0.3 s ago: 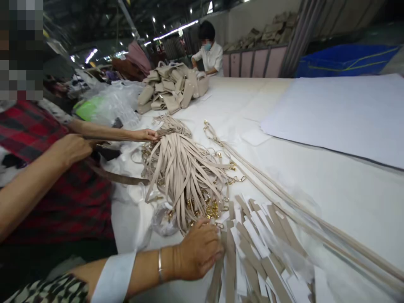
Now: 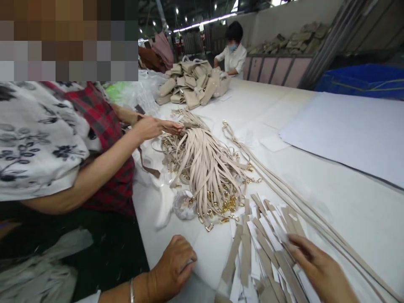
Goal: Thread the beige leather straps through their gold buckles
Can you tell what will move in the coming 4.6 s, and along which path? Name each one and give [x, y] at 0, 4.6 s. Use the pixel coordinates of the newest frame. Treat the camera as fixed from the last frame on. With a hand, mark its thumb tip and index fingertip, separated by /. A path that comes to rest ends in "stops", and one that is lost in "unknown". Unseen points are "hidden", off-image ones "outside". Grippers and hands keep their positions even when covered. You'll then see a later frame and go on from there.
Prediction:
left hand: [192, 260]/[195, 263] [128, 206]/[135, 209]
right hand: [292, 248]/[291, 241] outside

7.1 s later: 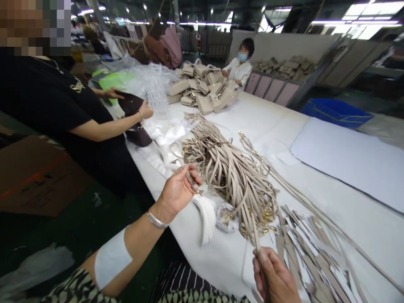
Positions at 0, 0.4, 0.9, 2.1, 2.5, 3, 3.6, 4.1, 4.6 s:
short beige strap with gold buckle: [193, 183] [275, 284] outside outside outside outside outside outside outside
left hand: [188, 165]/[192, 166] [266, 256]/[273, 252] outside outside outside outside outside outside outside

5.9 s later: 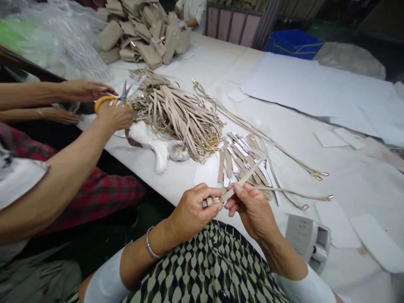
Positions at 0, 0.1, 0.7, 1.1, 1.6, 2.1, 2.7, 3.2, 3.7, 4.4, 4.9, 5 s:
long beige leather strap with gold clasp: [235, 189] [233, 189] [233, 187] [233, 186] [234, 187] [234, 187] [237, 192] [235, 190] [229, 190] [226, 189] stops
left hand: [218, 204]/[223, 196] [218, 204]/[224, 195] [218, 201]/[221, 195] [216, 200]/[221, 199] [217, 200]/[221, 199] [217, 199]/[220, 196] [217, 203]/[217, 206] [214, 200]/[216, 202] [212, 198]/[215, 201] [211, 196]/[209, 200] stops
right hand: [236, 185]/[229, 189] [236, 184]/[230, 188] [232, 185]/[226, 188] [233, 183]/[227, 186] [234, 184]/[228, 187] [236, 185]/[231, 192] [231, 196]/[229, 205] [225, 196]/[221, 200] [231, 188]/[227, 195] [228, 189]/[225, 195] [226, 190]/[223, 193] [224, 191]/[222, 193]

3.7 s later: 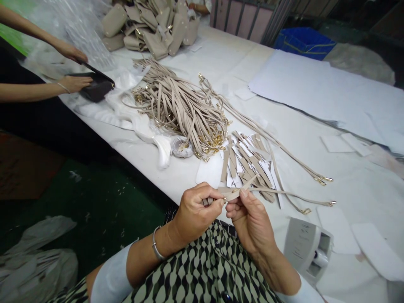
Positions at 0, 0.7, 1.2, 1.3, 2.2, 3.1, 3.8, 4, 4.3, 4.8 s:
long beige leather strap with gold clasp: [239, 193] [236, 191] [235, 190] [235, 191] [223, 211] [194, 229] [188, 211] [184, 210] [180, 209] [190, 205]
short beige strap with gold buckle: [218, 200] [214, 199] [215, 196] [217, 196] hidden [175, 222] [166, 216] [165, 213] [162, 212] [172, 214]
left hand: [221, 200]/[224, 203] [220, 198]/[217, 202] [219, 195]/[218, 200] [218, 196]/[218, 200] [221, 218]/[214, 206] [175, 223]/[169, 215] [165, 213]/[161, 205] [164, 211]/[160, 202] [165, 211]/[161, 202] [179, 219]/[173, 206]
right hand: [241, 191]/[236, 197] [238, 191]/[234, 197] [235, 192]/[231, 195] [234, 193]/[230, 195] [219, 215]/[223, 211] [178, 239]/[186, 220] [170, 218]/[175, 212] [168, 216]/[174, 210] [164, 215]/[172, 210] [171, 216]/[180, 210]

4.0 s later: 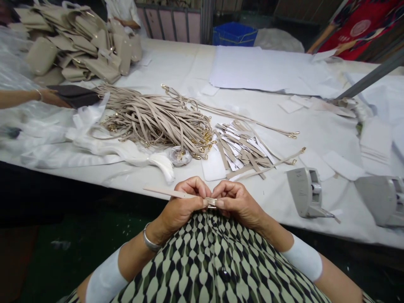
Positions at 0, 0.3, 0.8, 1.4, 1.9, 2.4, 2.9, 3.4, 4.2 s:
long beige leather strap with gold clasp: [224, 194] [219, 196] [223, 191] [229, 186] [226, 196] [216, 194] [224, 193] [222, 195] [225, 188]
short beige strap with gold buckle: [211, 204] [207, 206] [214, 205] [220, 194] [222, 198] [215, 198] [208, 197] [210, 199] [213, 192]
left hand: [210, 203]/[203, 199] [209, 204]/[201, 200] [222, 204]/[210, 199] [221, 200]/[219, 195] [220, 206]/[222, 201] [214, 201]/[211, 200] [217, 201]/[217, 194] [221, 205]/[220, 198] [222, 197]/[221, 193]
right hand: [216, 204]/[215, 199] [210, 207]/[213, 201] [214, 206]/[217, 200] [223, 192]/[225, 189] [222, 179]/[212, 178] [203, 208]/[214, 211] [223, 195]/[240, 196] [221, 199]/[235, 197] [220, 191]/[230, 196]

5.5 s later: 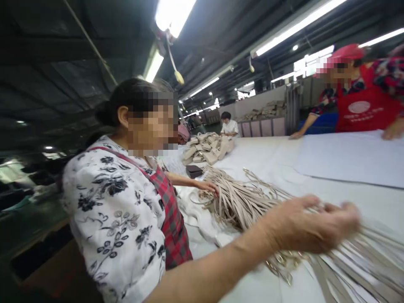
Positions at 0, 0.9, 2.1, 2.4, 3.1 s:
left hand: [322, 224]/[342, 245] outside unknown

